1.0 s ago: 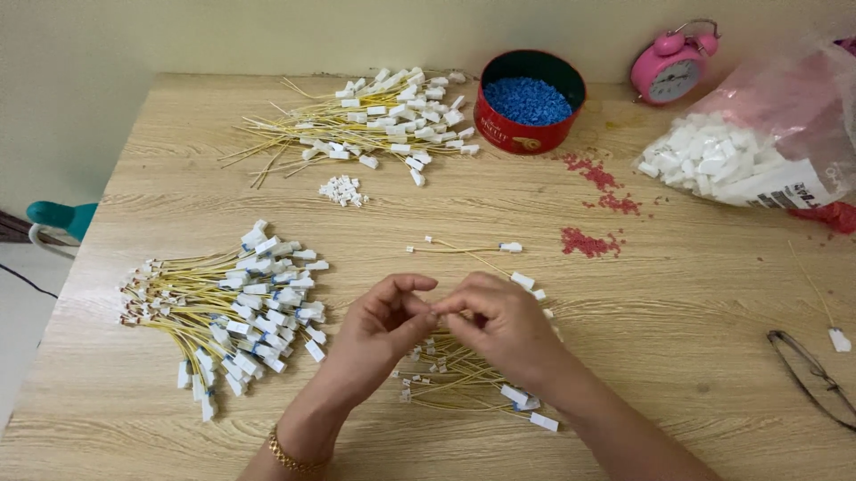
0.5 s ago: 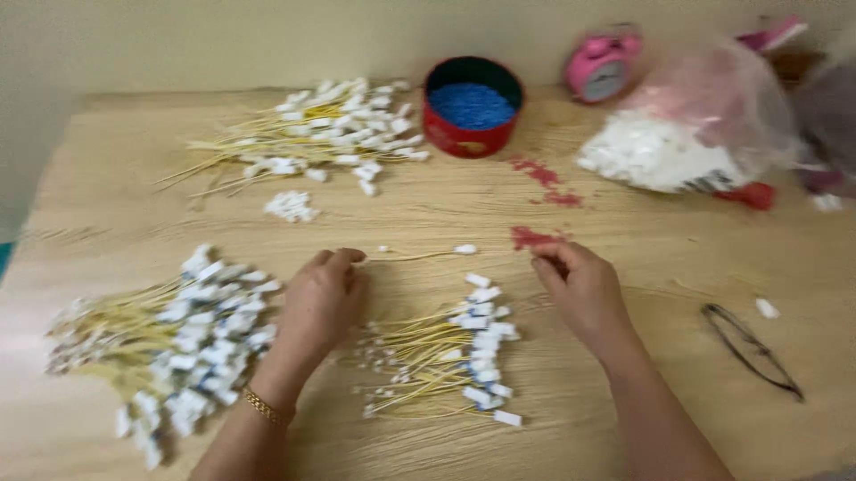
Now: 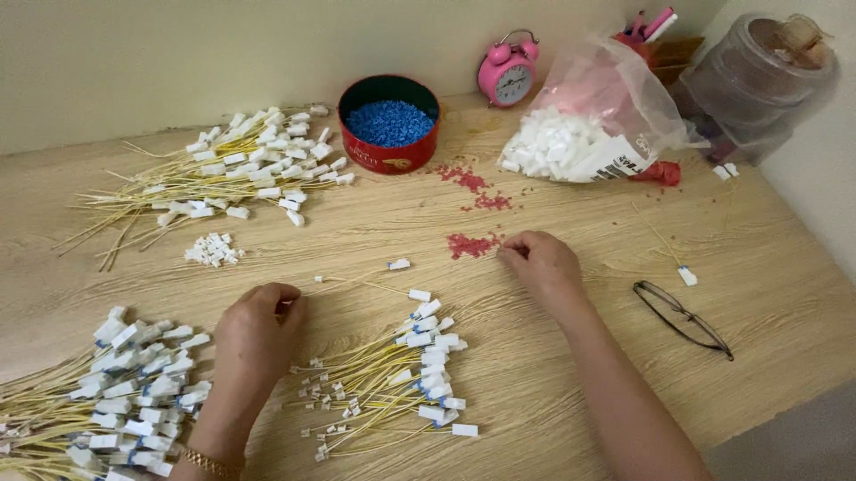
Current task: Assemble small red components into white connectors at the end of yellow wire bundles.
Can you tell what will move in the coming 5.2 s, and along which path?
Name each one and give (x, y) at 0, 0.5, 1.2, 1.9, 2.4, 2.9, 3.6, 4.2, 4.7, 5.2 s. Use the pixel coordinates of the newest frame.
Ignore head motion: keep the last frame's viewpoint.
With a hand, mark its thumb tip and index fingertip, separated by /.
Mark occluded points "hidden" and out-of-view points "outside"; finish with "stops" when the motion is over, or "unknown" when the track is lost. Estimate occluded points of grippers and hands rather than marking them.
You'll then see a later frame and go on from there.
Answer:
yellow wire with white connectors: (350, 282) (355, 280) (320, 312) (332, 324) (329, 328) (327, 347) hidden hidden hidden hidden
yellow wire with white connectors: (372, 283) (372, 283) (372, 283) (372, 283) (372, 283) (372, 283) (372, 283) (374, 286) (365, 288) (343, 302)
left hand: (302, 303)/(293, 294) (316, 307)/(319, 298) (309, 314)/(306, 294) (329, 329)/(326, 302) (323, 328)/(318, 300) (331, 353)/(328, 318) (309, 314)/(303, 295) (324, 285)/(316, 283) (319, 303)/(325, 295) (324, 308)/(321, 289)
right hand: (503, 256)/(510, 255) (506, 249)/(516, 251) (349, 318)/(337, 309) (339, 328)/(337, 320) (343, 331)/(336, 326) (342, 347)/(336, 345) (516, 256)/(518, 250) (509, 247)/(518, 248) (428, 275)/(421, 267) (353, 306)/(343, 298)

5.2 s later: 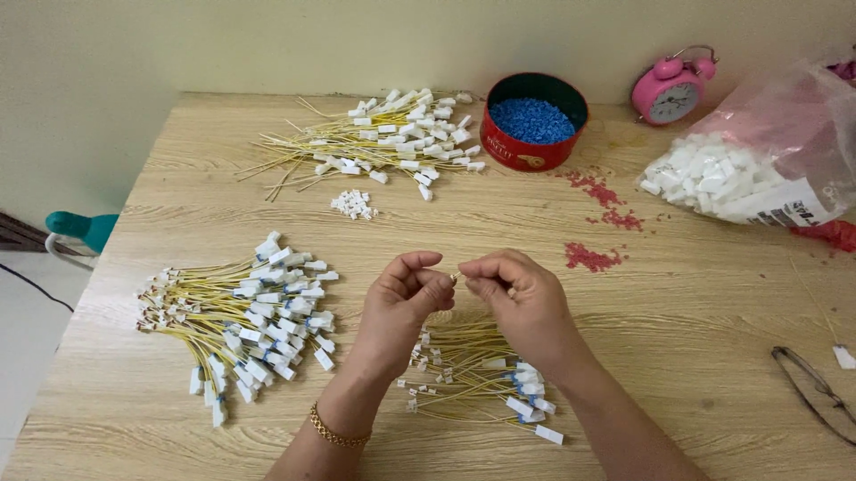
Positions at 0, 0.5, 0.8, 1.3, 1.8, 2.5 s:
yellow wire with white connectors: (456, 278) (458, 287) (459, 290) (462, 291) (456, 297) (452, 289)
left hand: (442, 279)/(441, 261) (450, 284)/(447, 263) (451, 288)/(448, 265) (449, 289)/(446, 261) (451, 297)/(451, 271) (429, 287)/(435, 261)
right hand: (472, 283)/(463, 273) (463, 291)/(460, 282) (465, 288)/(465, 286) (476, 293)/(464, 288) (465, 295)/(458, 293) (465, 289)/(453, 284)

